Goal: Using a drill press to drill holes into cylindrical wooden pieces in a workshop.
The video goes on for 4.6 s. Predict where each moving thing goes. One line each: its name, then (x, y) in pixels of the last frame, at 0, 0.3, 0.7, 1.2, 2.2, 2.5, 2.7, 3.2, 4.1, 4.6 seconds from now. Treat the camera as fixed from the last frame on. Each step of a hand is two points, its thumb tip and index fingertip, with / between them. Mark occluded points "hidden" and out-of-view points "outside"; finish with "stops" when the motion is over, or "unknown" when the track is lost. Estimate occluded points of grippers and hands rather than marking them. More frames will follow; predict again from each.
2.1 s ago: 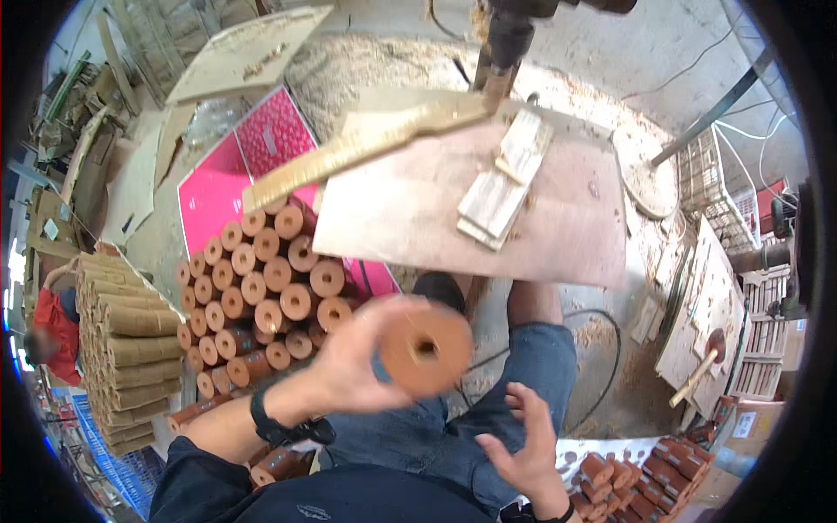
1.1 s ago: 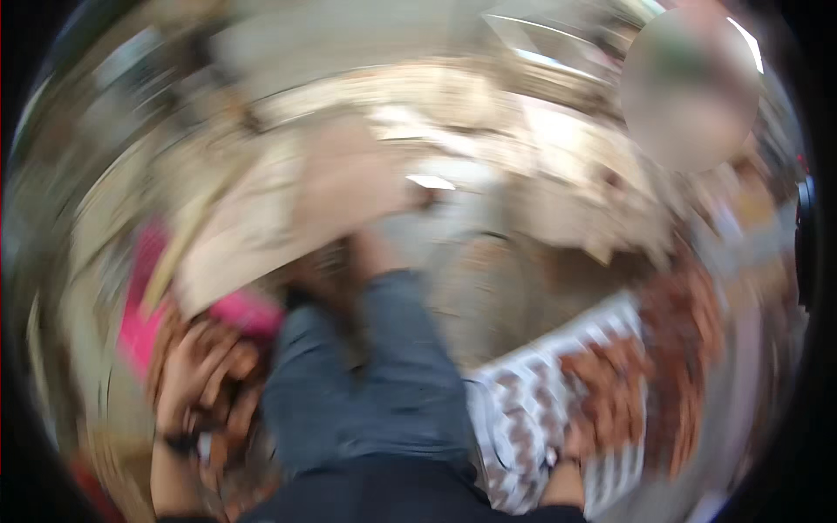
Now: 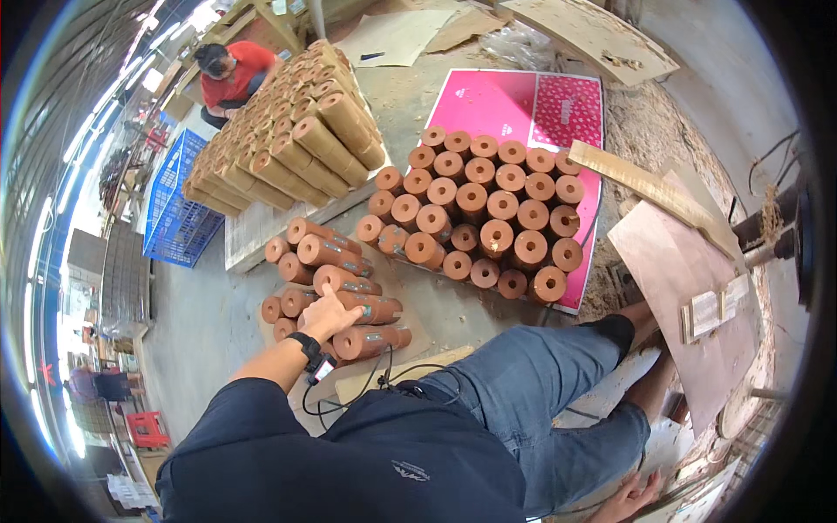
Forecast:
brown wooden cylinder: (314, 320) (418, 273) (710, 256) (723, 262) (726, 272) stops
long flat wooden lever: (654, 194) (654, 194) (654, 194) (654, 194) (654, 199) (653, 280) (656, 287) (655, 291) stops
left hand: (362, 314)/(326, 293) (418, 296)/(406, 243) (697, 275)/(713, 225) (712, 284)/(719, 242) (607, 167)/(584, 148) (606, 327)/(589, 324) (622, 334)/(615, 331) (621, 336)/(613, 331) (616, 339)/(609, 330) (616, 339)/(607, 329)
right hand: (642, 471)/(659, 469) (643, 476)/(664, 470) (652, 480)/(675, 473) (691, 452)/(712, 440) unknown

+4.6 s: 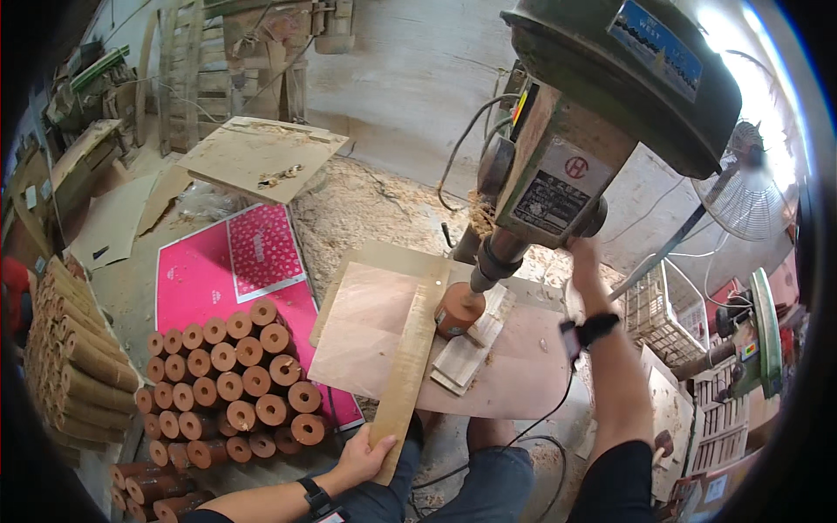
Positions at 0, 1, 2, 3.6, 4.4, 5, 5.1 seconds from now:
brown wooden cylinder: (459, 309) (459, 309) (435, 498) hidden hidden hidden hidden
brown wooden cylinder: hidden hidden hidden (169, 509) (431, 310) (460, 305) (459, 306)
long flat wooden lever: (409, 366) (376, 337) (351, 291) stops
orange drill press feed handle: (631, 176) (617, 162) stops
left hand: (392, 437)/(383, 430) (327, 403)/(311, 380) outside/(477, 494) (186, 504)/(165, 491) (431, 332)/(414, 279) (445, 327)/(451, 299) (444, 331)/(452, 300)
right hand: (583, 217)/(566, 223) (605, 220)/(608, 211) outside/(520, 503) (480, 522)/(480, 504) (523, 484)/(531, 470) (614, 368)/(614, 354) (631, 319)/(628, 309)

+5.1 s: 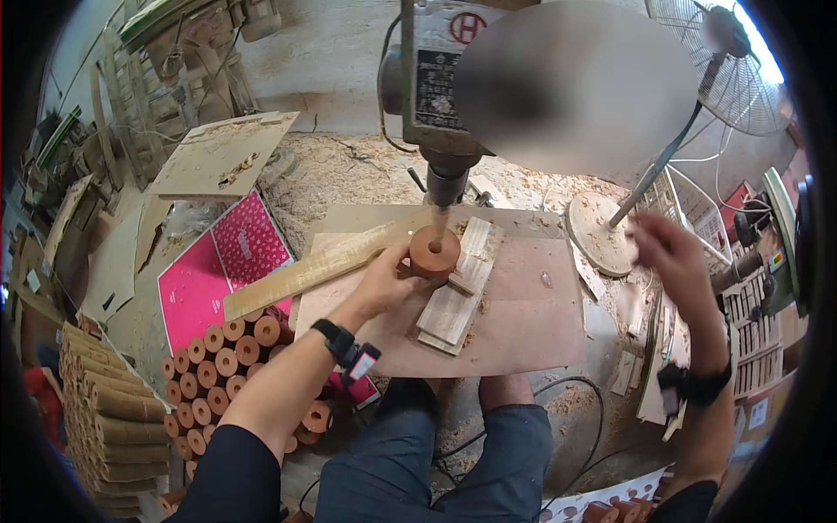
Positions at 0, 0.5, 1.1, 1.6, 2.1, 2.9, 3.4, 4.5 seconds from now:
long flat wooden lever: (318, 268) (327, 268) (381, 332) (384, 330) (392, 323) (395, 328) (396, 330) (333, 252)
orange drill press feed handle: (569, 40) (573, 31) (582, 96) (582, 179) hidden hidden (589, 196) (515, 50)
left hand: (425, 286)/(428, 250) (264, 306)/(242, 304) (378, 412)/(375, 401) (380, 413)/(376, 405) (390, 412)/(370, 403) (392, 413)/(373, 404) (394, 414)/(375, 405) (399, 292)/(374, 236)
right hand: (638, 235)/(632, 223) (606, 11)/(576, 27) (675, 13)/(601, 9) (618, 250)/(604, 175) (564, 71)/(556, 61) (628, 23)/(615, 13) (592, 258)/(591, 244) (577, 441)/(580, 423)

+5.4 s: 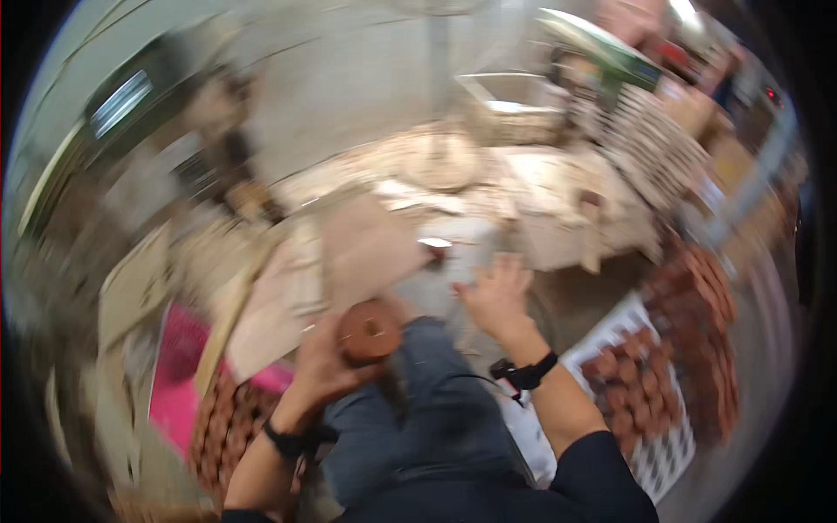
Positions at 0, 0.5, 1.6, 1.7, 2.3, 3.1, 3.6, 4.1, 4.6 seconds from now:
brown wooden cylinder: (369, 332) (591, 422) (624, 452) stops
brown wooden cylinder: hidden hidden hidden hidden hidden outside (224, 360) (252, 288) (260, 284)
left hand: (385, 368)/(362, 320) (419, 379)/(418, 337) (254, 389)/(238, 373) (255, 393)/(244, 376) (226, 520)/(208, 521) outside (245, 375)/(218, 346) (252, 298)/(242, 282) (274, 293)/(264, 275)
right hand: (423, 300)/(446, 262) (583, 422)/(604, 422) (603, 410)/(599, 410) (598, 415)/(599, 421) (568, 338)/(571, 333) (421, 336)/(417, 332) (430, 332)/(426, 324) (417, 369)/(417, 339) (419, 375)/(418, 345)

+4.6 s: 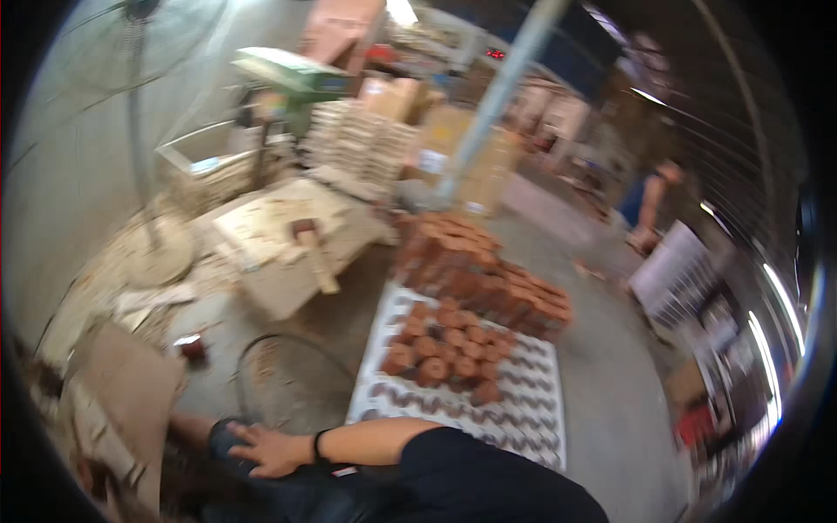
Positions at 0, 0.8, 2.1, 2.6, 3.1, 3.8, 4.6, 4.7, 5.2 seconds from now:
brown wooden cylinder: (92, 476) (83, 441) stops
orange drill press feed handle: hidden hidden hidden (44, 337) (20, 297) hidden hidden hidden hidden
left hand: (106, 477)/(88, 463) (104, 453)/(80, 444) outside outside stops

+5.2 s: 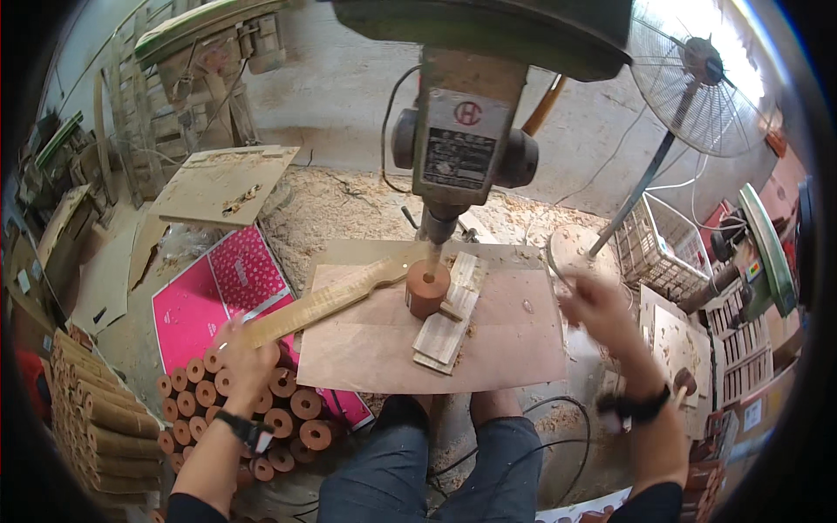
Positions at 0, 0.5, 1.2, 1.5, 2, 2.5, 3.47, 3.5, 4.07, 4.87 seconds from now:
brown wooden cylinder: (426, 288) (385, 299) outside hidden hidden hidden hidden hidden hidden hidden
bunch of brown wooden cylinders: hidden hidden hidden hidden outside outside (176, 501) (182, 494) (233, 466) hidden
left hand: (274, 339)/(240, 309) (395, 311)/(385, 288) (403, 447)/(413, 410) (232, 449)/(214, 414) outside outside/(158, 520) (185, 517)/(164, 499) (190, 514)/(167, 492) (246, 480)/(227, 461) outside
right hand: (560, 295)/(558, 286) (519, 479)/(530, 454) outside outside (595, 430)/(613, 413) (559, 452)/(570, 433) (548, 452)/(552, 439) (549, 451)/(553, 438) (561, 455)/(565, 439) (496, 431)/(496, 418)

